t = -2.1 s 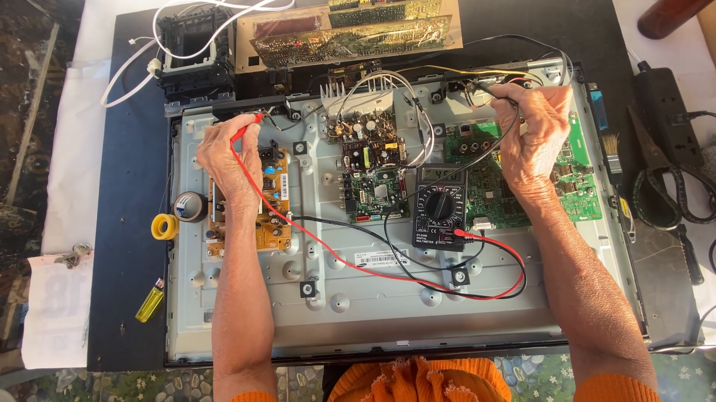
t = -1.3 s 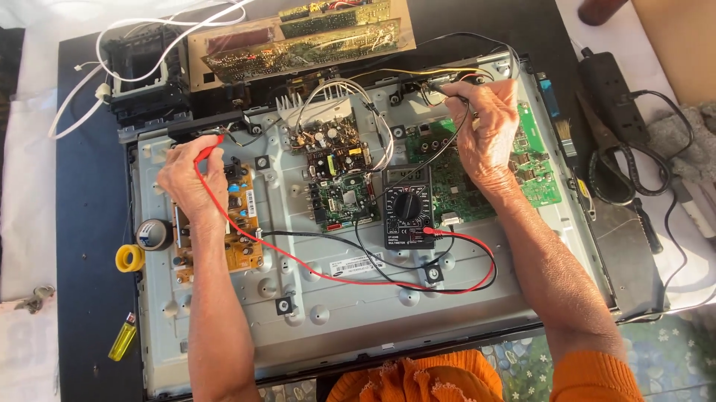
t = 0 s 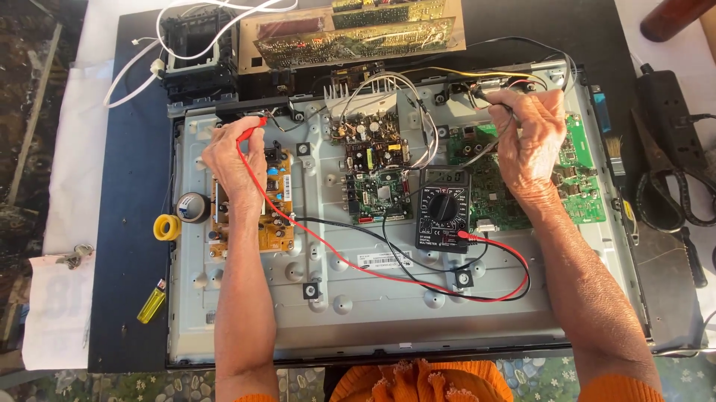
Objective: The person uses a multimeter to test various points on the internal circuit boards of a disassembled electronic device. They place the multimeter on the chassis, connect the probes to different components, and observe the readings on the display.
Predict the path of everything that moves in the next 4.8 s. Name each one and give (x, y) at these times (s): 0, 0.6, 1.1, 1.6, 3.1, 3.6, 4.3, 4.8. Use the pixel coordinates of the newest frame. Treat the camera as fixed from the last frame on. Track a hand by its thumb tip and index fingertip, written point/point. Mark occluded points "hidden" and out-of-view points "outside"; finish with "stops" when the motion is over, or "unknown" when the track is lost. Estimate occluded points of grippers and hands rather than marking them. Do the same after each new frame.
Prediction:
right hand: (493, 101)/(487, 98) (499, 99)/(495, 98) (500, 99)/(495, 97) (498, 98)/(493, 96) (501, 95)/(496, 93) (493, 96)/(488, 95) (499, 94)/(493, 95) (506, 94)/(500, 93)

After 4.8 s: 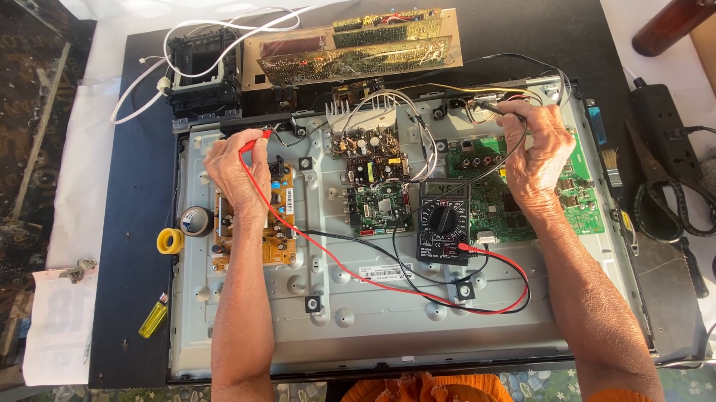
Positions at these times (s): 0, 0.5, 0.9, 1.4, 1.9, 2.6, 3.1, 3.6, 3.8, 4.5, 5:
right hand: (503, 110)/(498, 108) (519, 112)/(509, 111) (509, 108)/(504, 107) (500, 108)/(497, 107) (487, 111)/(485, 113) (494, 111)/(494, 111) (494, 109)/(495, 109) (499, 109)/(501, 107) (500, 107)/(501, 106) (493, 111)/(495, 110) (492, 111)/(495, 109)

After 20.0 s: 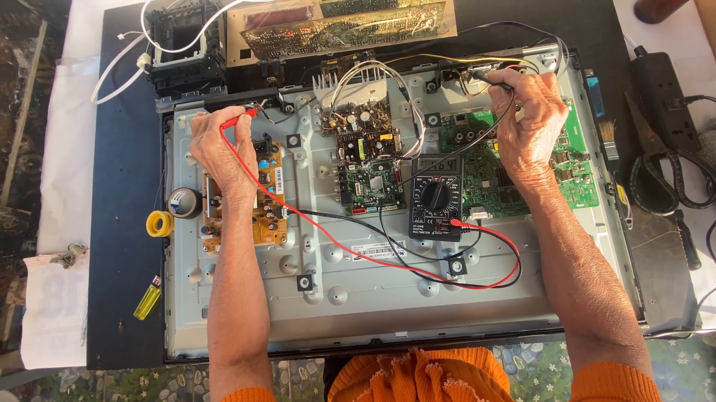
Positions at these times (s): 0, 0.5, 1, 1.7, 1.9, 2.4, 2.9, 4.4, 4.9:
red multimeter probe: (237, 118) (237, 118) (238, 118) (238, 119) (240, 118) (240, 117) (239, 119) (300, 143) (306, 135)
black multimeter probe: (490, 80) (489, 81) (492, 81) (491, 82) (488, 82) (488, 82) (499, 77) (349, 131) (344, 131)
left hand: (247, 114)/(245, 111) (248, 114)/(246, 110) (248, 114)/(246, 110) (249, 111)/(246, 109) (250, 113)/(247, 108) (251, 116)/(248, 106) (249, 114)/(248, 109) (312, 136)/(315, 137) (315, 132)/(321, 131)
right hand: (492, 81)/(489, 76) (491, 82)/(487, 78) (493, 82)/(490, 75) (492, 82)/(488, 78) (489, 83)/(486, 79) (489, 83)/(485, 80) (498, 78)/(495, 72) (354, 131)/(345, 128) (349, 129)/(341, 130)

